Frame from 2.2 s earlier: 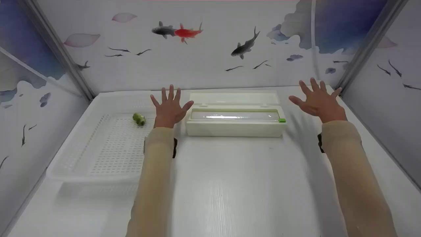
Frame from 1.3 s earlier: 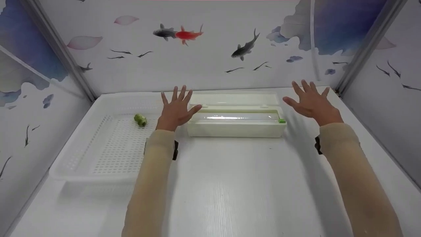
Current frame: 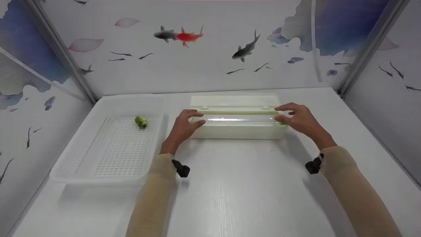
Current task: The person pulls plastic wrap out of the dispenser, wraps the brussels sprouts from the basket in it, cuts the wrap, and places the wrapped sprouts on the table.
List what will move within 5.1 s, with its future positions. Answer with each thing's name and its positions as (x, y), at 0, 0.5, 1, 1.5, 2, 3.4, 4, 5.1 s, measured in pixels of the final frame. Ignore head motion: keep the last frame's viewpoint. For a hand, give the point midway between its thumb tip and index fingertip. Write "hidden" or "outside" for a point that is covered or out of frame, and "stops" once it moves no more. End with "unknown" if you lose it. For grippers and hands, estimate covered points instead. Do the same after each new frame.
clear plastic wrap sheet: (238, 120) (238, 120) (237, 120) (237, 118) (237, 116) (238, 107) (237, 103) (239, 94)
left hand: (207, 119) (207, 122) (206, 121) (204, 115) (204, 115) (202, 95) (199, 90) (199, 71)
right hand: (277, 115) (276, 124) (275, 122) (277, 117) (276, 112) (280, 94) (281, 85) (288, 68)

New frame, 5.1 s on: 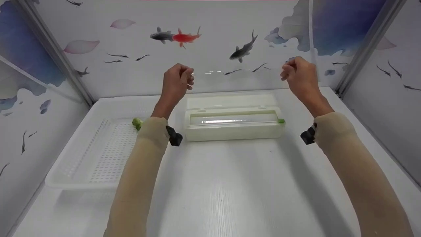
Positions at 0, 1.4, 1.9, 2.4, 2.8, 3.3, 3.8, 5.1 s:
clear plastic wrap sheet: (237, 95) (240, 89) (240, 99) (242, 114) (243, 130) (243, 149) (240, 158) (239, 161)
left hand: (196, 73) (195, 62) (196, 86) (197, 108) (201, 133) (203, 167) (201, 187) (199, 185)
right hand: (286, 69) (302, 59) (304, 76) (304, 108) (306, 136) (300, 170) (293, 183) (289, 184)

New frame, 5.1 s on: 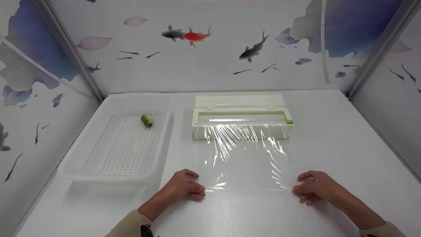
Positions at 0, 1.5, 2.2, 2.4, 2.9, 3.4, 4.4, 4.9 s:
left hand: (205, 183) (196, 151) (173, 112) (167, 105) (157, 95) (152, 100) (145, 119) (150, 121)

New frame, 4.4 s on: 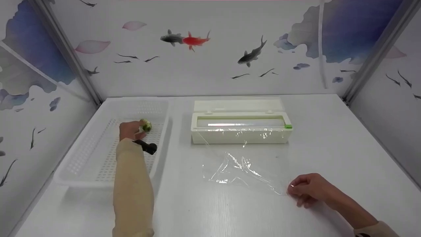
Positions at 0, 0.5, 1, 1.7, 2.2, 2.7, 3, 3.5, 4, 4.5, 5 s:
green brussels sprout: (147, 128) (146, 127) (148, 126) (147, 105) (157, 93) (185, 97) (205, 110) (237, 133) (249, 159) (248, 171) (247, 175)
left hand: (144, 123) (148, 125) (152, 124) (148, 104) (159, 93) (185, 97) (206, 108) (236, 132) (250, 155) (250, 169) (249, 174)

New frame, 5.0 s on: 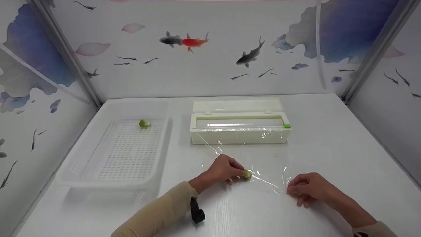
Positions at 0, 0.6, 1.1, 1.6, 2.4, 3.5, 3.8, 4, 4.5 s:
clear plastic wrap sheet: (245, 162) (246, 161) (245, 162) (245, 156) (244, 156) (244, 154) stops
left hand: (248, 173) (216, 180) (210, 183) (211, 175) (212, 168) (245, 168) stops
right hand: (290, 190) (297, 186) (290, 191) (291, 178) (286, 172) (258, 168) (253, 170) (252, 170) (251, 166)

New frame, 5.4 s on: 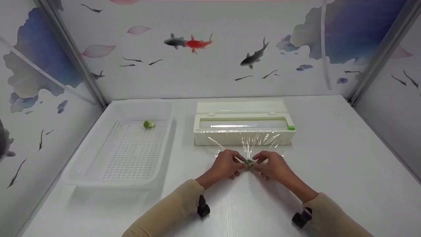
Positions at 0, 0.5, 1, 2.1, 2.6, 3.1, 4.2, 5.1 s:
green brussels sprout: (249, 163) (249, 161) (247, 158) (248, 153) stops
left hand: (249, 165) (249, 162) (248, 159) (248, 153) (247, 151) (248, 149) (271, 122) (293, 127)
right hand: (256, 165) (253, 162) (253, 159) (253, 154) (253, 152) (251, 150) (289, 124) (289, 129)

